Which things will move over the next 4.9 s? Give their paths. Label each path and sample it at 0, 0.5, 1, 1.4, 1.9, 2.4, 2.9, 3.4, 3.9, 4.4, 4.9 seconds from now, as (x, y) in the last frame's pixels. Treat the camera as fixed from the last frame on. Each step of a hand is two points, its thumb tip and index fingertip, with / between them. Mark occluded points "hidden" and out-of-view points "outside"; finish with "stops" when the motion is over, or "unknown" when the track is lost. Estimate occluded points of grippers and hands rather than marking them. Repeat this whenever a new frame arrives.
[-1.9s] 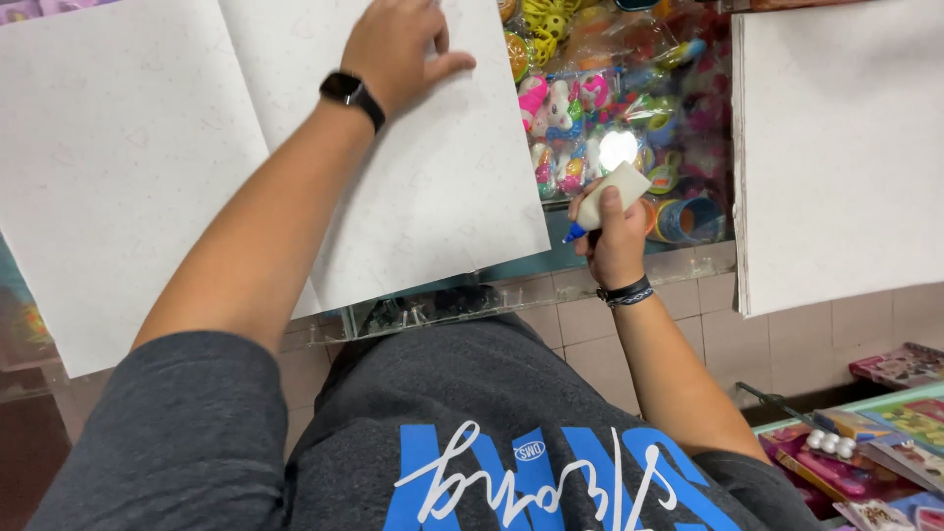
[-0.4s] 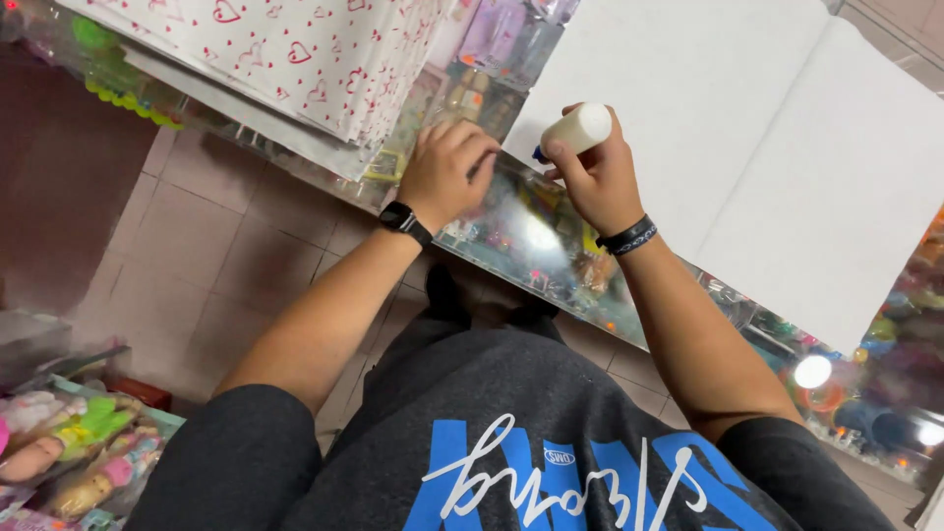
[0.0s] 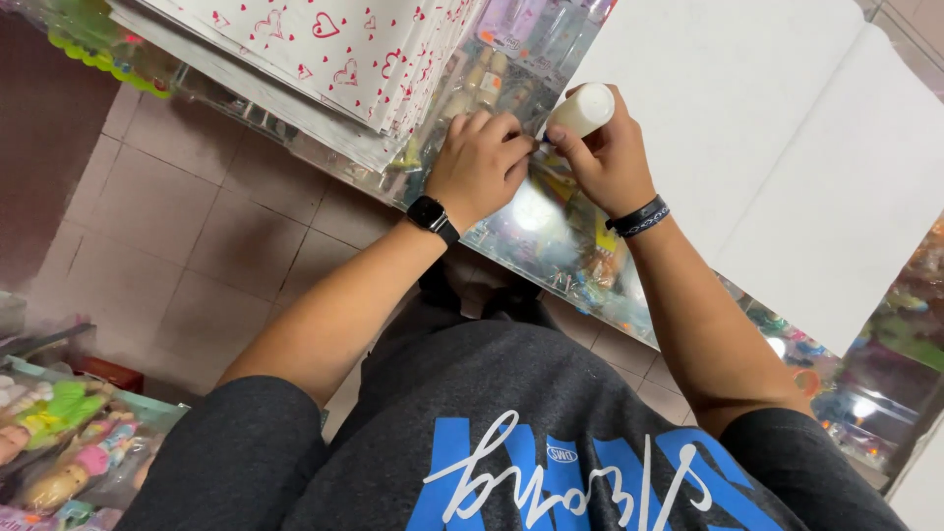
white glue bottle with blue nozzle: (581, 112) (570, 113) (611, 138) (660, 170) (718, 210) (768, 242) (806, 269) (851, 298) (887, 323) (913, 336) (939, 352)
left hand: (521, 153)/(525, 154) (522, 153)/(530, 143) (528, 149)/(533, 145) (526, 150)/(532, 151) (525, 149)/(530, 148) (522, 147)/(527, 145) (512, 144)/(522, 145) (513, 145)/(520, 144) (500, 144)/(511, 140) (628, 184)/(623, 178) (627, 177)/(616, 179)
right hand: (551, 126)/(569, 103) (546, 129)/(562, 111) (579, 151)/(596, 133) (617, 175)/(632, 162) (662, 208)/(675, 198) (706, 236)/(721, 229) (737, 261)/(762, 249) (781, 287)/(795, 283) (817, 310)/(833, 310) (835, 318)/(848, 318) (855, 330)/(871, 330)

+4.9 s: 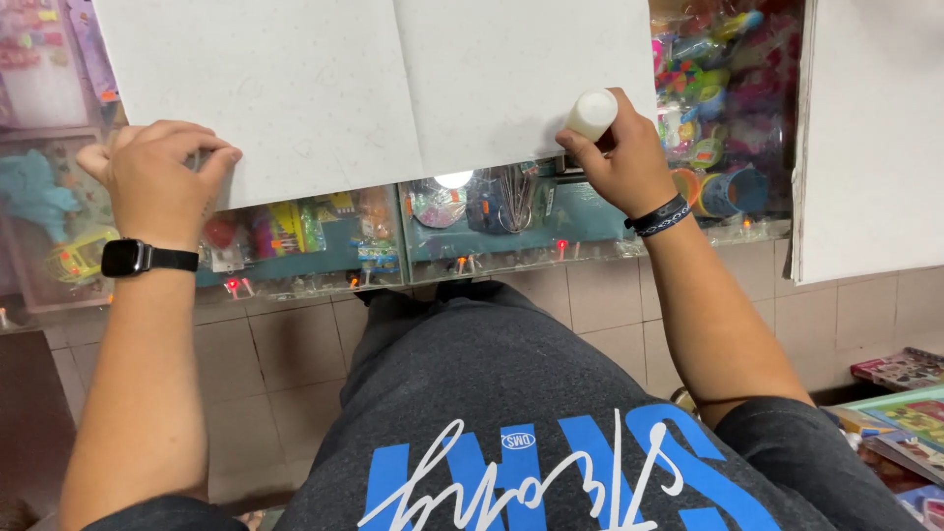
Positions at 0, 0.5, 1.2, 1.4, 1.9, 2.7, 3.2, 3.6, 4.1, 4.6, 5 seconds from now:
white glue bottle with blue nozzle: (592, 115) (641, 110) (733, 79) (721, 86) (705, 103) stops
sheet of heart-patterned wrapping paper with white back: (404, 77) (404, 77) (397, 71) (392, 65) (387, 57) (387, 80) (367, 56) (452, 82) (450, 75) (456, 78) (454, 68)
left hand: (236, 148)/(225, 159) (234, 148)/(224, 161) (234, 156)/(210, 102) (229, 165)/(199, 107) (173, 129)/(78, 102) (39, 61)/(92, 52) (134, 18)/(144, 11) (371, 85)/(370, 92) (408, 183)/(416, 167) (407, 226)/(430, 215) (414, 240)/(443, 217)
right hand: (562, 135)/(587, 121) (612, 126)/(637, 109) (704, 80)/(728, 64) (691, 87)/(720, 109) (370, 153)/(369, 101) (285, 187)/(287, 131) (430, 103)/(438, 72) (402, 150)/(405, 115) (425, 160)/(427, 104) (429, 160)/(427, 107) (426, 162)/(436, 81)

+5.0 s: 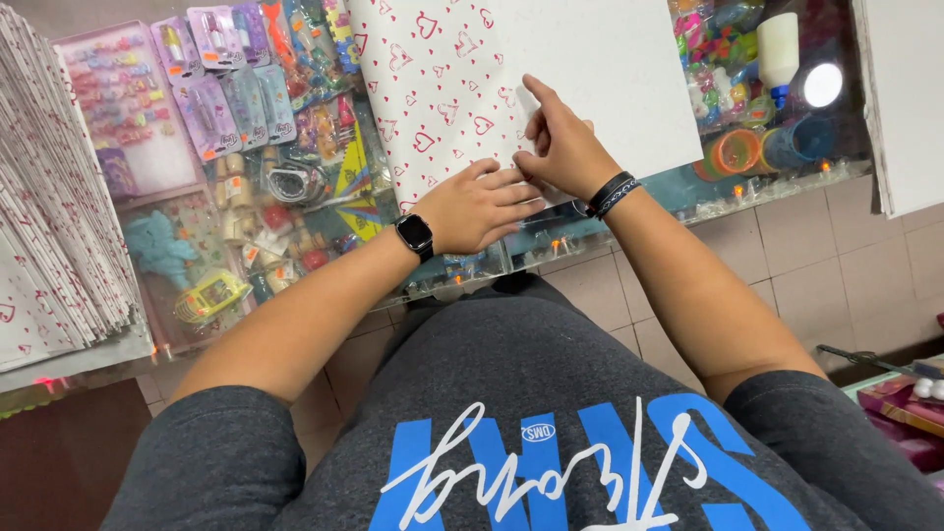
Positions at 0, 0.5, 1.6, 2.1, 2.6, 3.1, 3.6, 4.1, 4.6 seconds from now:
sheet of heart-patterned wrapping paper with white back: (524, 71) (520, 69) (504, 72) (508, 83) (516, 95) (552, 125) (541, 91) (523, 90) (505, 107)
left hand: (519, 230)/(543, 205) (415, 294)/(423, 243) (345, 122)/(367, 79) unknown
right hand: (521, 156)/(524, 80) (519, 150)/(508, 88) (439, 265)/(407, 248) (449, 273)/(416, 255) (561, 283)/(561, 272) (664, 221)/(666, 202) (658, 60)/(650, 59) (628, 113)/(632, 52) (566, 186)/(588, 104)

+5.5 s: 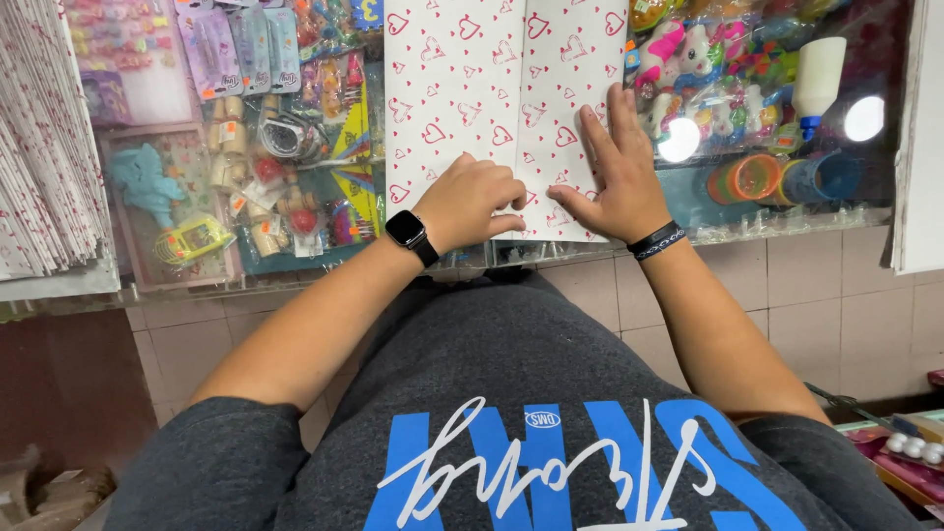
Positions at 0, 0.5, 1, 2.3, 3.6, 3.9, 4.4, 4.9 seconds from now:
left hand: (525, 224)/(510, 212) (524, 217)/(515, 211) (527, 229)/(516, 205) (528, 230)/(524, 218) (532, 232)/(535, 226) (538, 222)/(575, 232) (545, 227)/(590, 236) (477, 201)/(532, 198)
right hand: (550, 189)/(583, 109) (556, 191)/(585, 110) (527, 228)/(583, 121) (535, 233)/(585, 125) (562, 264)/(551, 220) (610, 271)/(602, 229) (635, 66)/(612, 38) (619, 9)/outside

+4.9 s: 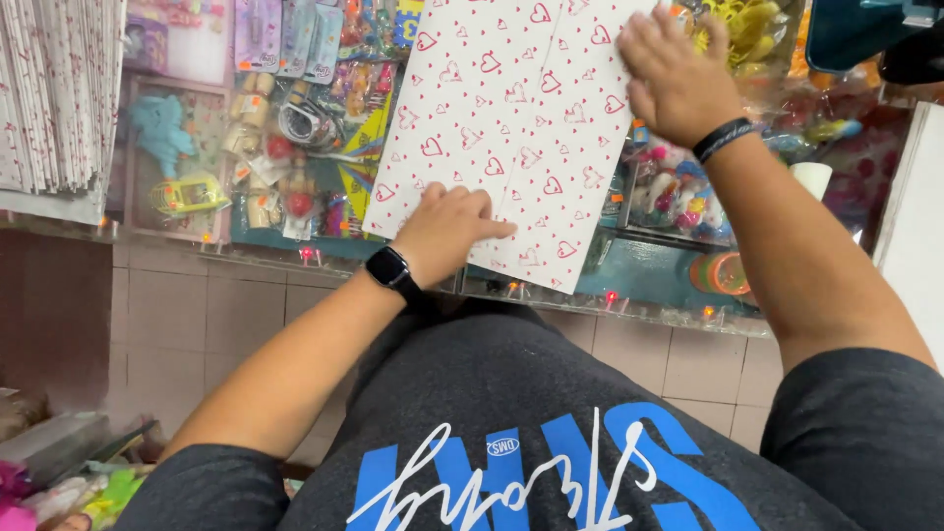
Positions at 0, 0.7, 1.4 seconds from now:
sheet of heart-patterned wrapping paper with white back: (509, 125) (512, 78) (506, 89)
left hand: (459, 224)/(512, 234) (470, 145)/(475, 102) (422, 208)/(392, 141)
right hand: (630, 83)/(626, 36) (473, 213)/(463, 171) (624, 99)/(669, 46)

